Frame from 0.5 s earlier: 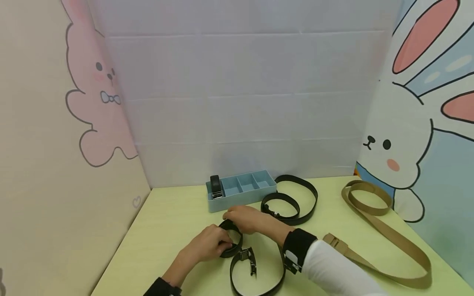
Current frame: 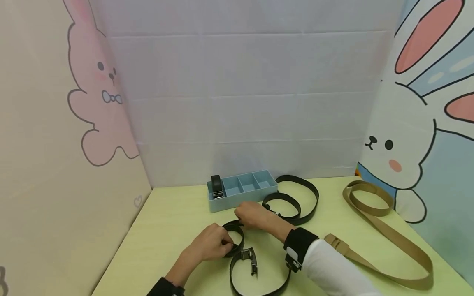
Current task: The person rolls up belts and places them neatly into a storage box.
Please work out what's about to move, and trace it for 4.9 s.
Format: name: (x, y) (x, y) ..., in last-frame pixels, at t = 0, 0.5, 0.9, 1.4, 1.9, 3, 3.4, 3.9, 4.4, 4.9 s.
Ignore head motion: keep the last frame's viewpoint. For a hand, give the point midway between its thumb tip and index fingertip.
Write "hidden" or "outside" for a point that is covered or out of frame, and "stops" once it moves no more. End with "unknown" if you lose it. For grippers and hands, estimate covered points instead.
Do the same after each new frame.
black leather belt with metal buckle: (255, 258) (260, 259) (260, 259) (262, 260) (258, 257) (235, 258) (230, 261) stops
left hand: (231, 247) (233, 251) (231, 257) (230, 258) (229, 248) (239, 244) (244, 245) (249, 246) (242, 247) (244, 247)
right hand: (241, 222) (263, 223) (265, 223) (267, 225) (290, 277) (266, 257) (256, 269) (251, 245) (250, 246) (246, 249)

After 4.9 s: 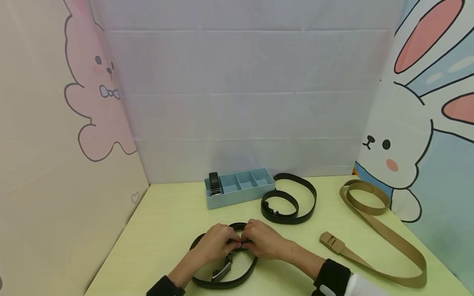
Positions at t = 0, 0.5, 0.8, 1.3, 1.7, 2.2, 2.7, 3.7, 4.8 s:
black leather belt with metal buckle: (226, 259) (224, 257) (226, 250) (230, 247) (226, 244) (226, 246) (227, 242) (227, 244) (231, 248)
left hand: (240, 245) (205, 239) (183, 229) (201, 228) (257, 275) (237, 281) (228, 264) (211, 215) (202, 233)
right hand: (242, 246) (246, 249) (255, 256) (257, 259) (257, 258) (261, 258) (258, 263) (258, 271) (250, 275)

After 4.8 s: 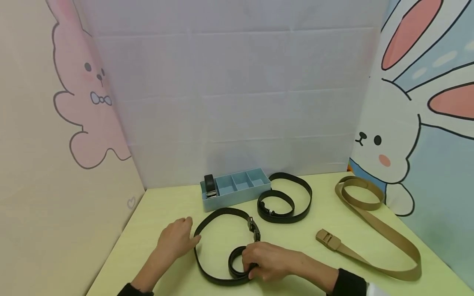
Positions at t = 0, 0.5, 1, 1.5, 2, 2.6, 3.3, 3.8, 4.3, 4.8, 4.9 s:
black leather belt with metal buckle: (228, 250) (233, 247) (241, 251) (237, 256) (237, 257) (242, 248) (235, 254) (233, 256) (232, 255) (239, 258) (240, 259)
left hand: (199, 236) (209, 243) (233, 242) (215, 260) (226, 257) (222, 244) (222, 238) (222, 239) (227, 241) (234, 244) (236, 244)
right hand: (247, 276) (246, 277) (244, 277) (242, 279) (239, 277) (272, 270) (238, 280) (256, 263) (236, 274) (244, 239) (243, 240)

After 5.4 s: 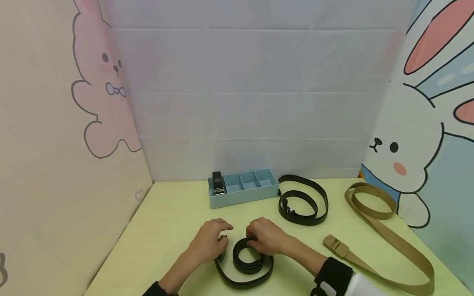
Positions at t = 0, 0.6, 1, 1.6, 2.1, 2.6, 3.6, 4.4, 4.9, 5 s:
black leather belt with metal buckle: (247, 261) (246, 263) (246, 267) (245, 271) (245, 270) (243, 266) (245, 269) (245, 269) (246, 235) (246, 229)
left hand: (230, 237) (222, 242) (228, 229) (263, 230) (232, 256) (232, 247) (241, 256) (241, 254) (237, 224) (234, 219)
right hand: (249, 244) (251, 246) (249, 257) (249, 261) (250, 261) (249, 259) (251, 246) (260, 260) (260, 242) (260, 244)

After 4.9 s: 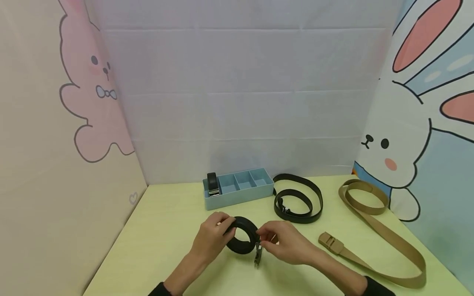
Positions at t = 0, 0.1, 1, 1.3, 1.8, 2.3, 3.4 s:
black leather belt with metal buckle: (242, 236) (242, 230) (248, 229) (245, 225) (242, 191) (234, 175) hidden
left hand: (233, 225) (230, 220) (235, 210) (235, 206) (235, 187) (230, 175) unknown
right hand: (257, 242) (257, 244) (253, 235) (248, 229) (243, 193) (235, 177) unknown

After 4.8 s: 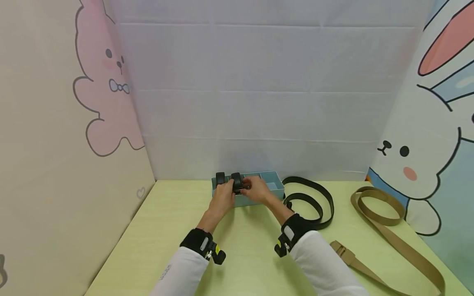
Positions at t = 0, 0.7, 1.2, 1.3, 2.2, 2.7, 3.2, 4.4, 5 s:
black leather belt with metal buckle: (309, 202) (309, 202) (308, 204) (307, 204) (288, 243) (275, 257) (275, 261) (265, 251) (261, 246)
left hand: (234, 188) (243, 188) (293, 218) (294, 220) (253, 260) outside (244, 246) (234, 260) (231, 253)
right hand: (240, 186) (260, 191) (305, 222) (305, 226) (291, 266) (288, 268) (283, 264) (272, 249) (269, 279)

